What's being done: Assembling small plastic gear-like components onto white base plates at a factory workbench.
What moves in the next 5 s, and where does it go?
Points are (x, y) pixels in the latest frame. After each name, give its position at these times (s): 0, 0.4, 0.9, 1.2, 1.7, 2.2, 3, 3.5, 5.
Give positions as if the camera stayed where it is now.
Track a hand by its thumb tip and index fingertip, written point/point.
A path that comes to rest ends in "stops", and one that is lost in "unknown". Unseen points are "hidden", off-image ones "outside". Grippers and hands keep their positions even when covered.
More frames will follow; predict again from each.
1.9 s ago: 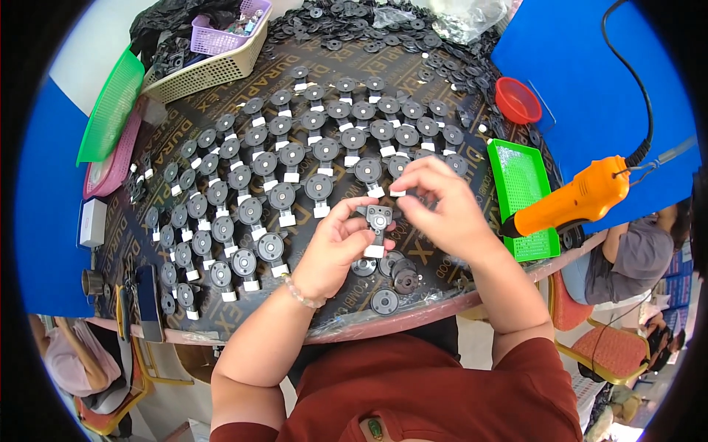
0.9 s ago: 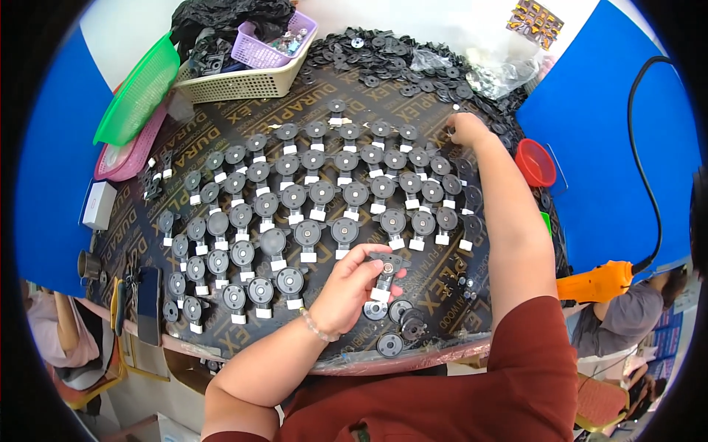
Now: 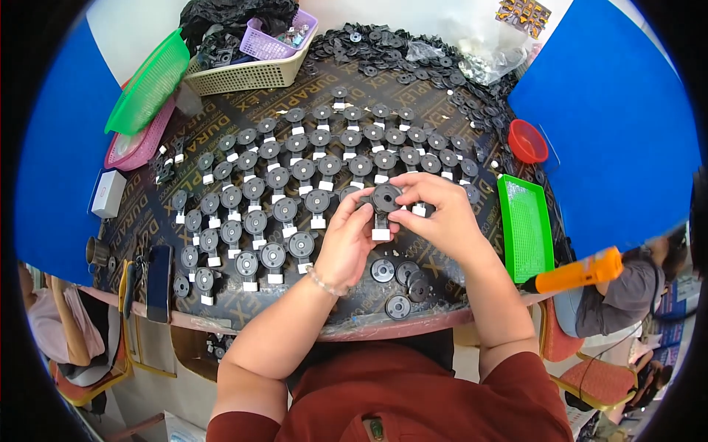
black bracket with white tip: (382, 221) (386, 233) (392, 235) (392, 236) (388, 242) (230, 111) (244, 125) stops
black plastic wheel: (385, 198) (392, 213) (395, 215) (396, 216) (389, 225) (231, 101) (243, 116) stops
black bracket with white tip: hidden hidden hidden hidden hidden hidden (166, 171) (187, 129) (399, 245)
left hand: (367, 204)/(376, 192) (374, 208)/(387, 197) (377, 212)/(386, 200) (378, 213)/(387, 199) (387, 221)/(387, 206) (237, 100)/(229, 96) (167, 177)/(157, 173) (176, 140)/(179, 127) (397, 244)/(401, 218)
right hand: (397, 216)/(399, 199) (402, 233)/(400, 202) (393, 237)/(399, 199) (394, 238)/(400, 200) (390, 248)/(395, 205) (426, 217)/(431, 185) (425, 223)/(426, 193) (473, 214)/(473, 211) (416, 230)/(414, 224)

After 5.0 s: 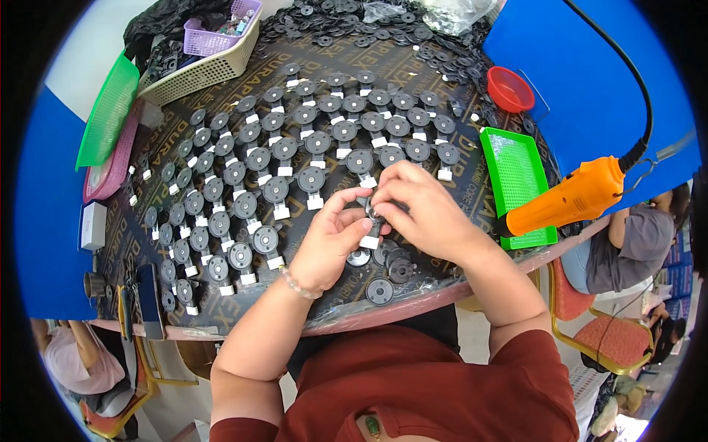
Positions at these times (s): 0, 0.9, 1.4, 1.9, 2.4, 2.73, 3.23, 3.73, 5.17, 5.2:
black bracket with white tip: (372, 223) (364, 218) (365, 214) (345, 197) (355, 205) (355, 209) (359, 227) (364, 227) stops
black plastic wheel: hidden hidden (433, 47) (348, 115) (388, 163) (379, 189) (369, 209) stops
left hand: (369, 222)/(370, 192) (349, 204)/(361, 192) (351, 202)/(362, 190) (330, 189)/(335, 174) (339, 192)/(350, 178) (341, 194)/(351, 180) (348, 202)/(359, 185) (354, 203)/(361, 184) stops
right hand: (386, 205)/(383, 199) (449, 68)/(449, 67) (436, 41)/(432, 41) (360, 114)/(348, 93) (385, 177)/(384, 159) (374, 209)/(380, 143) (372, 230)/(357, 147) (374, 228)/(360, 154) (382, 229)/(354, 162) (384, 229)/(356, 161)

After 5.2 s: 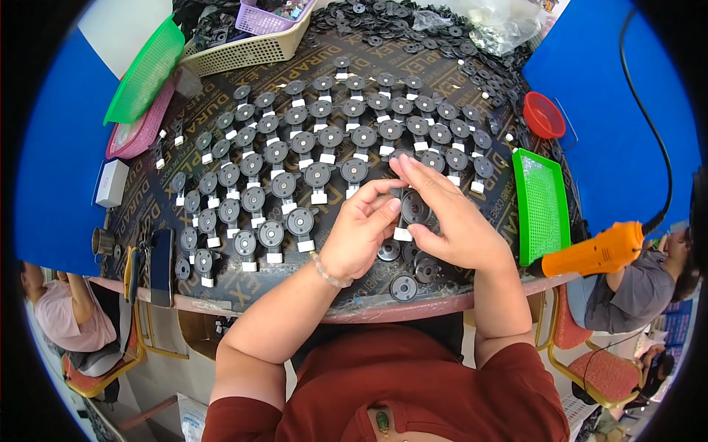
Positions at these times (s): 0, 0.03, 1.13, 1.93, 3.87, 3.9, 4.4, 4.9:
black bracket with white tip: (405, 223) (405, 223) (404, 227) (345, 230) (340, 226) stops
black plastic wheel: (413, 207) (412, 207) (413, 207) (342, 213) (337, 209) stops
black bracket with white tip: (158, 155) (158, 155) (158, 155) (158, 155) (415, 222) (416, 223) (405, 225) (411, 223)
left hand: (394, 202)/(402, 183) (394, 203)/(402, 184) (392, 204)/(400, 183) (206, 215)/(205, 196) (415, 231)/(415, 201) (415, 232)/(415, 202) (413, 217)/(411, 202) (413, 219)/(413, 202)
right hand: (418, 228)/(404, 159) (419, 227)/(406, 158) (412, 231)/(399, 167) (352, 228)/(336, 195) (432, 214)/(433, 207) (433, 212)/(435, 203) (496, 114)/(502, 108) (482, 91)/(490, 91)

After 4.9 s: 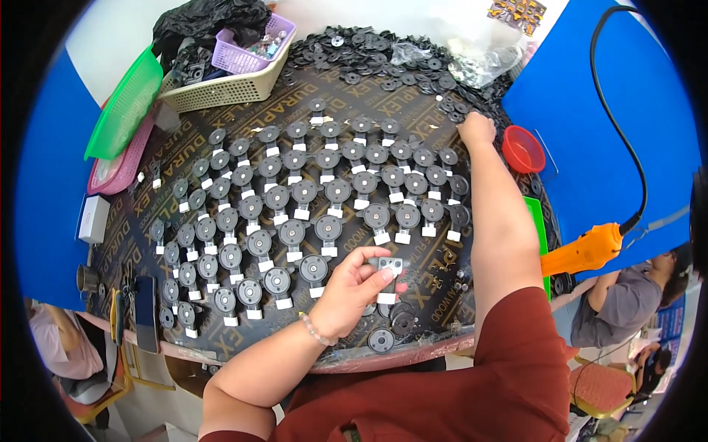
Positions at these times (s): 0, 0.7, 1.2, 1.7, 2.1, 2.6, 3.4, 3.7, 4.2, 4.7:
black bracket with white tip: (387, 277) (376, 250) (388, 277) (395, 271) (361, 267) stops
black plastic wheel: hidden (378, 222) (394, 258) (400, 252) (360, 250) stops
black bracket with white tip: (139, 182) (139, 182) (139, 182) (139, 182) (139, 182) (140, 181) (262, 217) (387, 266) (387, 272) (370, 268)
left hand: (389, 274)/(389, 255) (359, 243)/(364, 225) (376, 257)/(384, 236) (360, 262)/(355, 222) (253, 284)/(252, 244) (141, 192)/(133, 176) (252, 235)/(262, 184) (390, 279)/(388, 236) (393, 285)/(393, 249) (374, 258)/(381, 241)
right hand: (461, 126)/(468, 125) (392, 240)/(388, 231) (391, 278)/(399, 237) (392, 271)/(402, 230) (359, 267)/(360, 236) (441, 253)/(445, 236) (463, 272)/(464, 273) (462, 270)/(463, 272) (402, 281)/(399, 271) (405, 333)/(404, 308)

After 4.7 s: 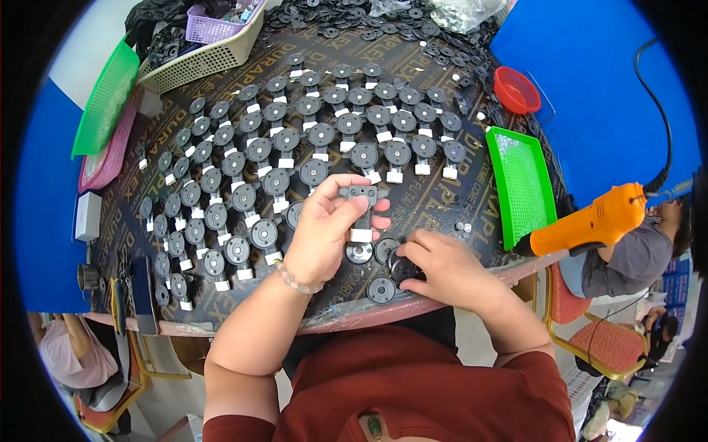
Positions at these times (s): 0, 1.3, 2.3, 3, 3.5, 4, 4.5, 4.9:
black bracket with white tip: (360, 210) (379, 224) (392, 217) (383, 214) stops
black plastic wheel: (405, 269) (384, 201) (394, 199) (385, 195) stops
black bracket with white tip: (142, 156) (142, 156) (142, 156) (142, 156) (133, 161) (127, 165) (370, 205) (374, 222)
left hand: (364, 199)/(370, 182) (363, 200)/(376, 179) (355, 231)/(360, 225) (387, 256)/(386, 237) (157, 139)/(154, 132) (130, 159)/(121, 150) (378, 216)/(372, 177) (379, 231)/(376, 192)
right hand: (407, 284)/(403, 256) (397, 223)/(387, 185) (404, 214)/(390, 183) (459, 227)/(461, 223) (478, 220)/(474, 215) (470, 212)/(470, 201) (412, 199)/(406, 194) (388, 209)/(384, 203)

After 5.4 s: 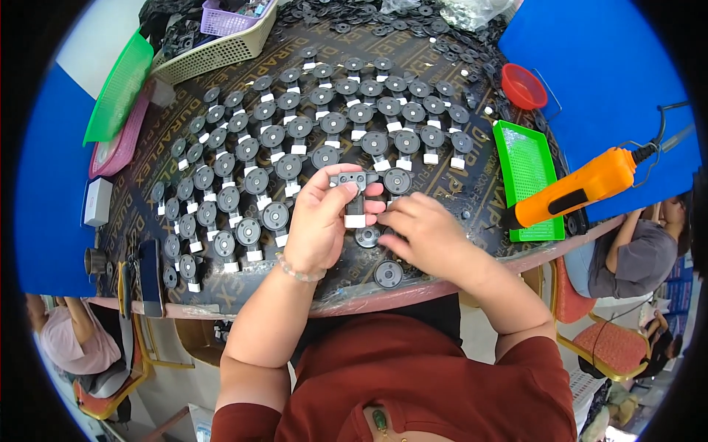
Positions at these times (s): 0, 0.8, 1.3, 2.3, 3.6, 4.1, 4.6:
black bracket with white tip: (353, 196) (348, 181) (366, 210) (431, 187) (430, 195) stops
black plastic wheel: (368, 235) (388, 185) (373, 187) (438, 168) (435, 178) stops
left hand: (351, 183)/(358, 168) (332, 173)/(346, 156) (350, 182)/(370, 167) (340, 183)/(333, 144) (343, 171)/(345, 145) (339, 183)/(342, 160) (334, 174)/(335, 151)
right hand: (386, 240)/(385, 224) (392, 202)/(398, 181) (389, 207)/(389, 187) (443, 188)/(442, 151) (468, 72)/(468, 71) (492, 55)/(495, 54) (479, 28)/(487, 30)

